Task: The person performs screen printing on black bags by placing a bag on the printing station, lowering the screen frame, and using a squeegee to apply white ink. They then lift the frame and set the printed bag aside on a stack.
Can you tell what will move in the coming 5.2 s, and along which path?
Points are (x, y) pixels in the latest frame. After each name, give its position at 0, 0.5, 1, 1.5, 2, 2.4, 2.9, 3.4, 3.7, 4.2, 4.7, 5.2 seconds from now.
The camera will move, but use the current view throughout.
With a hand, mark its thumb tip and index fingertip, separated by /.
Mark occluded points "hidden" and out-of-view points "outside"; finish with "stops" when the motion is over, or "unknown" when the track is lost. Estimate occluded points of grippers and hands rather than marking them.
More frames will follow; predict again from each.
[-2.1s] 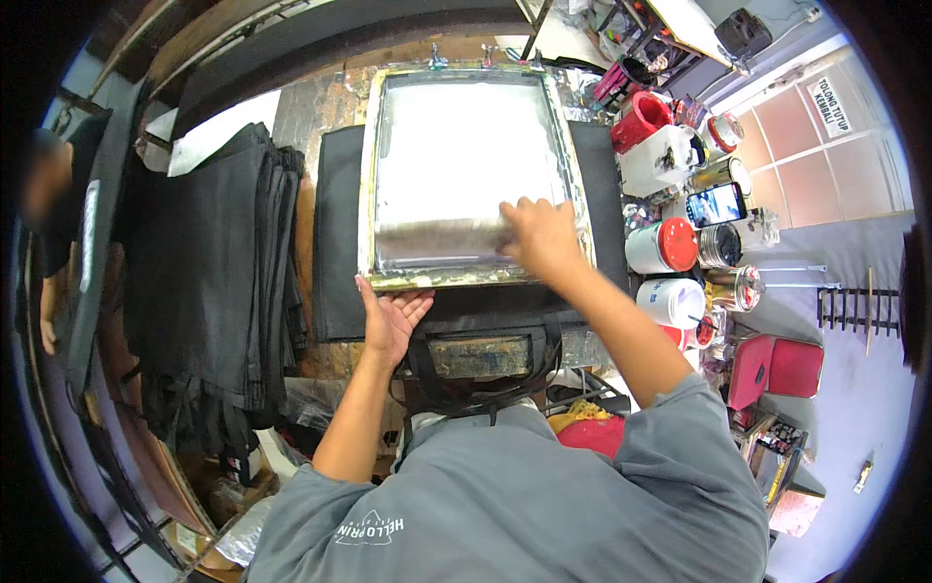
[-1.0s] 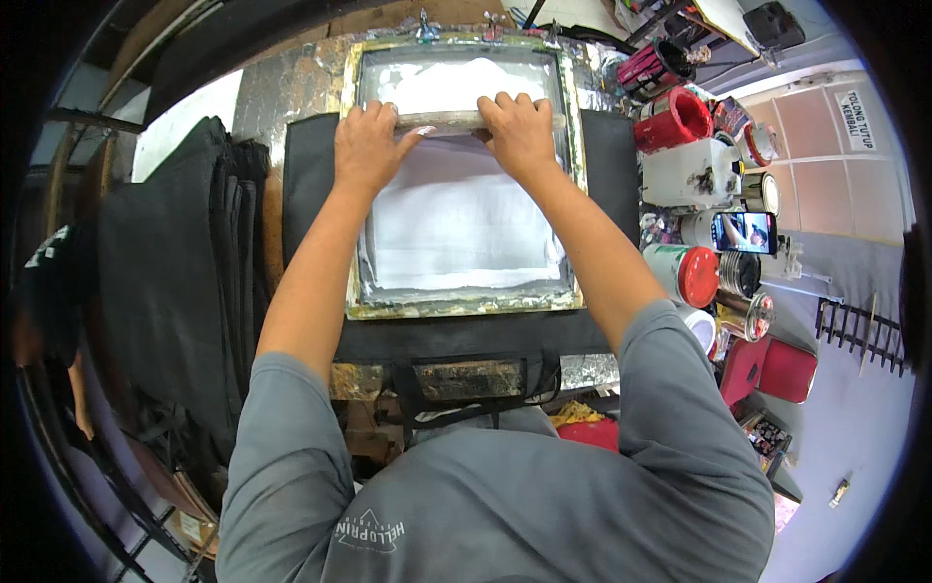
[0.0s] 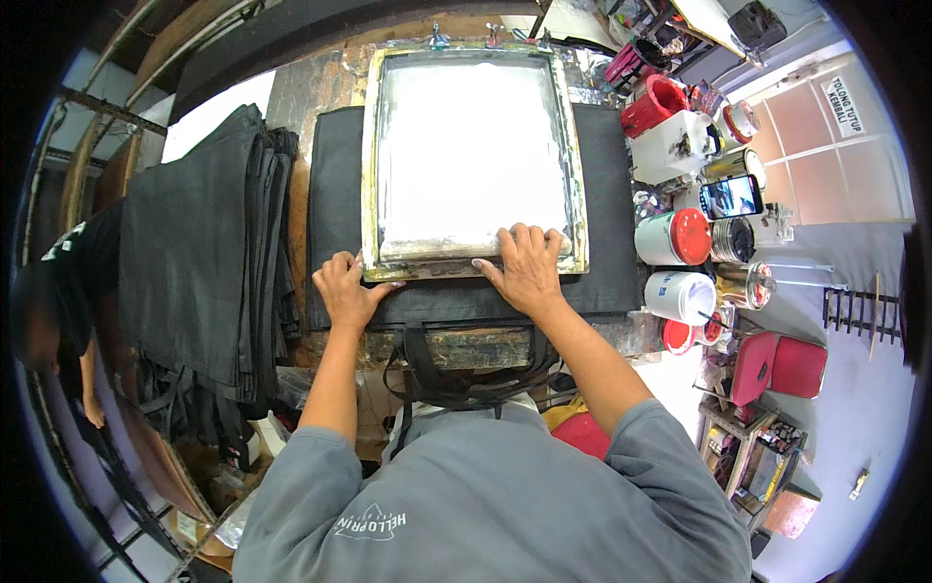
screen printing frame: (472, 160) (472, 101) (434, 67) (467, 68) (484, 44) outside (459, 17) (474, 156) stops
wooden squeegee: (466, 251) (446, 71) (420, 12) (447, 18) outside outside outside (457, 195) (451, 197) (464, 115) (465, 214) (469, 245)
black tote bag: (466, 299) (466, 299) (465, 209) (397, 227) (168, 174) (168, 174) (168, 174) (168, 174) (168, 174) (168, 174) hidden hidden
black tote bag: hidden hidden hidden hidden (480, 215) (492, 208) (468, 296) stops
left hand: (393, 291)/(358, 257) (340, 202)/(297, 184) (337, 261)/(321, 254) (200, 219)/(197, 210) (364, 239)/(338, 195) (549, 244)/(530, 183) (534, 198)/(491, 134) (342, 268)/(407, 271) (347, 273)/(399, 278) (439, 133)/(406, 119) (447, 228)/(421, 211) (392, 287)/(361, 255)
right hand: (482, 263)/(504, 238) (498, 75)/(554, 63) (497, 3)/outside (505, 12)/(561, 4) outside outside outside (508, 220)/(514, 183) (507, 200)/(498, 188) (500, 125)/(500, 103) (512, 218)/(503, 200) (486, 260)/(508, 235)

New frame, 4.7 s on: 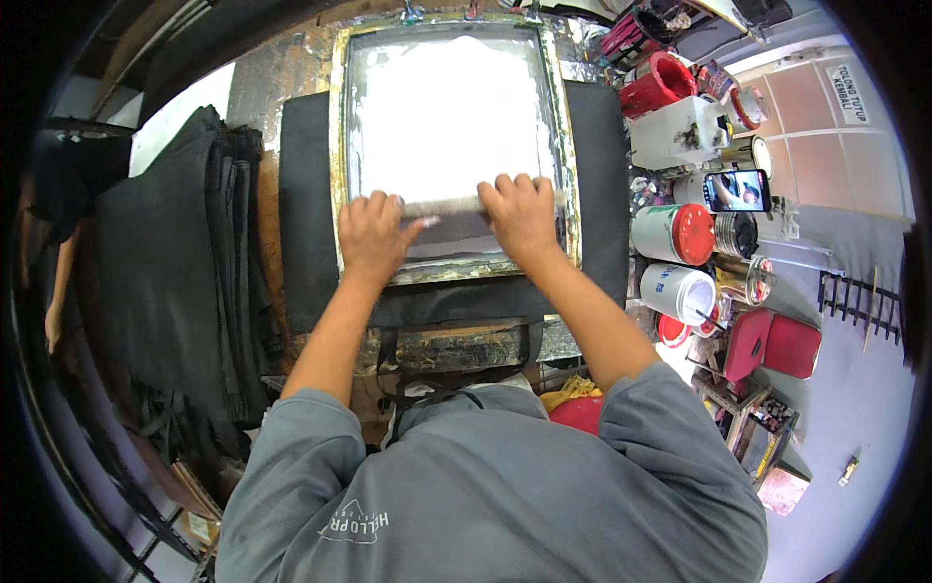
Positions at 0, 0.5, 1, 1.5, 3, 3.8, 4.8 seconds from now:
screen printing frame: (451, 146) (451, 149) (419, 87) (421, 5) (423, 35) (393, 7) (434, 15)
wooden squeegee: (444, 208) (450, 244) (384, 22) outside outside outside outside
black tote bag: (454, 302) (454, 302) (454, 302) (367, 226) (168, 322) (125, 185) (125, 185)
black tote bag: hidden hidden hidden hidden hidden (185, 324) (189, 289)
bunch of black tote bags: hidden hidden hidden hidden hidden (237, 278) (295, 302)
left hand: (425, 224)/(395, 208) (372, 287)/(336, 256) (320, 243)/(264, 238) (181, 221)/(191, 234) (60, 392)/(54, 411) (231, 255)/(197, 254) (289, 234)/(276, 232)
right hand: (497, 210)/(486, 192) (469, 260)/(493, 231) (468, 10)/(555, 9) outside outside outside outside

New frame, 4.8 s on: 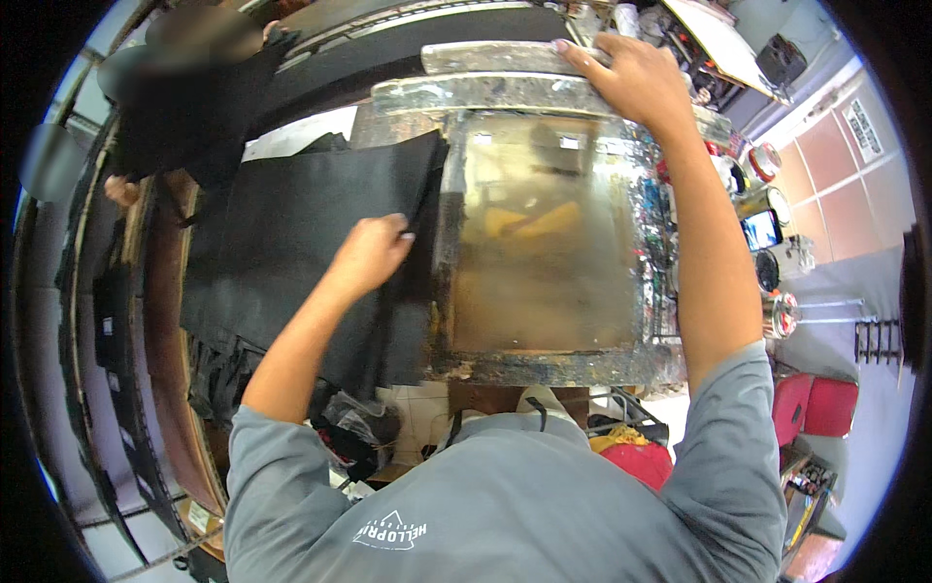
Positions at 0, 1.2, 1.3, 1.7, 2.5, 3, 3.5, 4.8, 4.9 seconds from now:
screen printing frame: (532, 96) (554, 91) (553, 89) (549, 88) (553, 92) (539, 197) stops
wooden squeegee: (513, 60) (532, 46) (532, 46) (527, 46) (517, 52) (528, 216) (519, 182) (524, 273) (523, 273)
black tote bag: (313, 255) hidden hidden (520, 250) (533, 246) stops
bunch of black tote bags: (393, 299) hidden hidden (393, 230) stops
right hand: (564, 54)/(603, 47) (564, 29)/(614, 62) (563, 28)/(615, 63) (557, 21)/(617, 68) (555, 38)/(603, 74) (572, 236)/(576, 203) (555, 192)/(554, 172) (539, 281)/(560, 263) (537, 283)/(560, 264)

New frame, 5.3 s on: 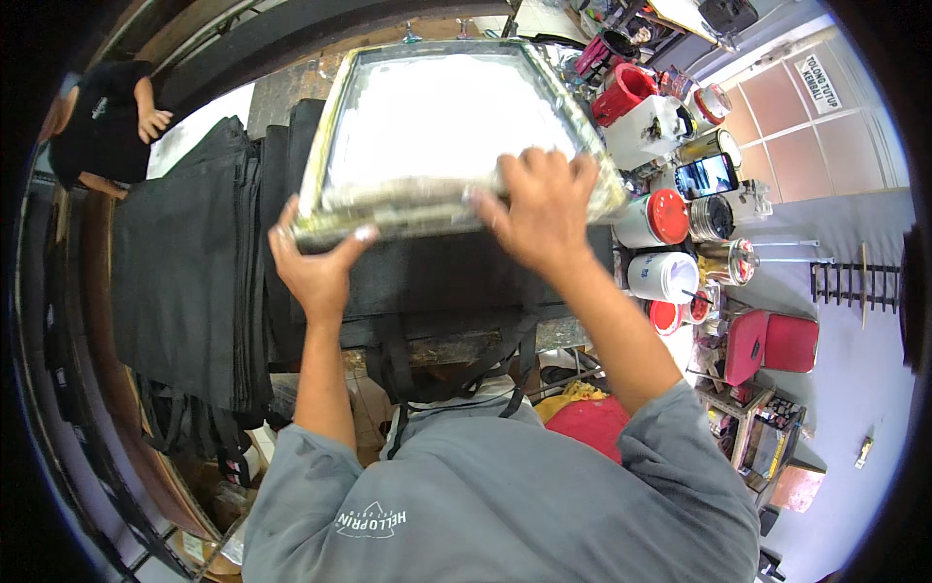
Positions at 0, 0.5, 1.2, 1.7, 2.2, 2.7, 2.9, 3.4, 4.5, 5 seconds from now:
screen printing frame: (449, 138) (443, 2) (424, 43) (440, 16) outside outside outside outside (452, 7) (431, 14)
wooden squeegee: (434, 192) outside hidden hidden outside outside outside outside hidden hidden
left hand: (370, 229)/(299, 202) (321, 233)/(278, 222) (394, 329)/(388, 316) (419, 334)/(413, 326) (481, 287)/(466, 241) stops
right hand: (469, 199)/(508, 174) outside outside outside outside outside outside outside outside outside

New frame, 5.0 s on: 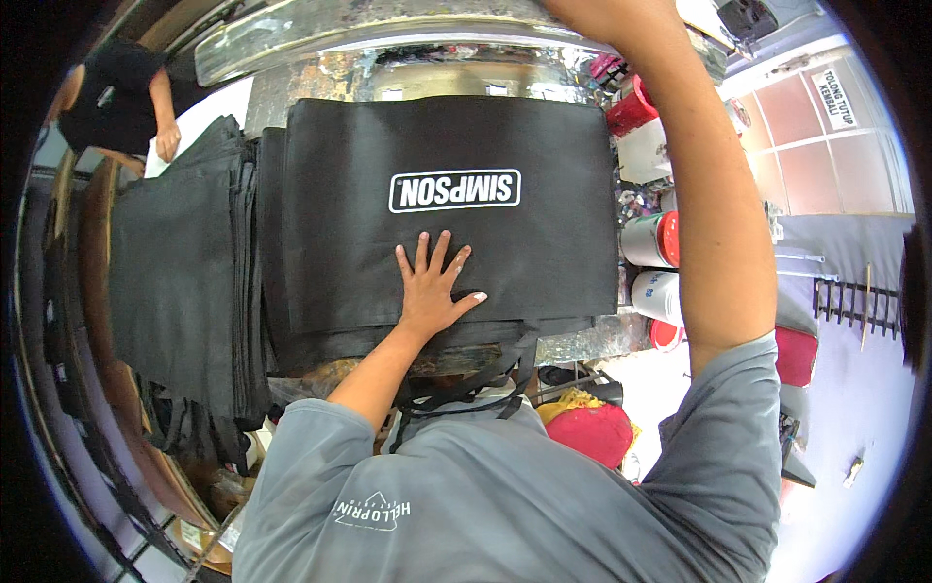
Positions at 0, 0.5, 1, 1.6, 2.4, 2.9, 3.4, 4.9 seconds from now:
screen printing frame: (437, 20) (449, 23) (443, 21) (451, 12) (455, 90) (447, 152) (452, 149) (455, 156)
wooden squeegee: hidden hidden hidden outside (426, 41) (440, 169) (447, 214) (431, 49)
right hand: outside outside outside outside (479, 39)/(539, 30) (497, 186)/(505, 150) (500, 227)/(503, 195) (459, 49)/(460, 25)

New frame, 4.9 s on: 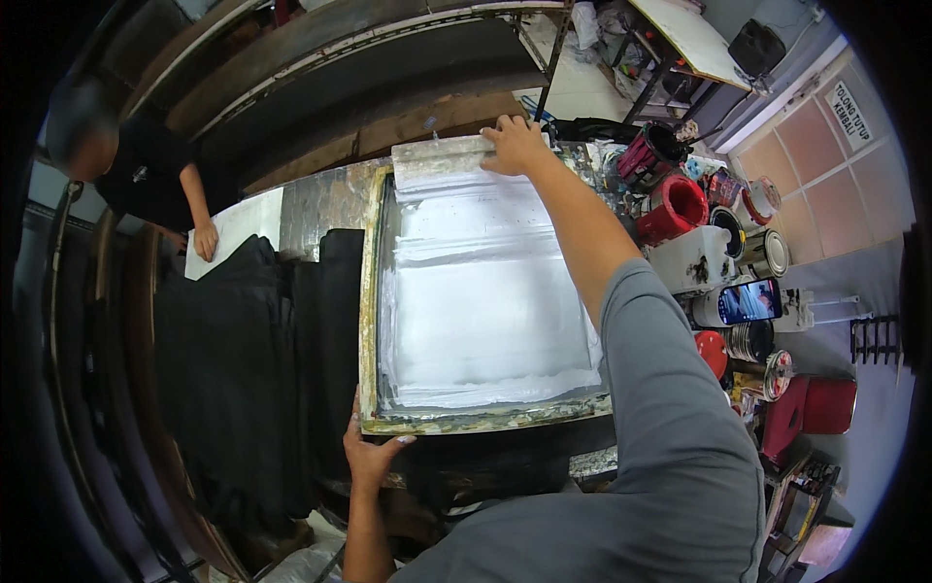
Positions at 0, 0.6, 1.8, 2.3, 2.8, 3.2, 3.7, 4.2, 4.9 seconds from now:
black tote bag: (481, 452) (481, 452) (481, 452) (486, 343) stops
left hand: (412, 437)/(366, 391) (401, 421)/(340, 369) unknown
right hand: (487, 163)/(486, 132) (512, 120)/(520, 78) (618, 365)/(608, 354) (612, 215)/(615, 207) (617, 189)/(620, 190) (619, 186)/(619, 181) (616, 195)/(612, 191) (620, 191)/(617, 187) (630, 182)/(631, 176)

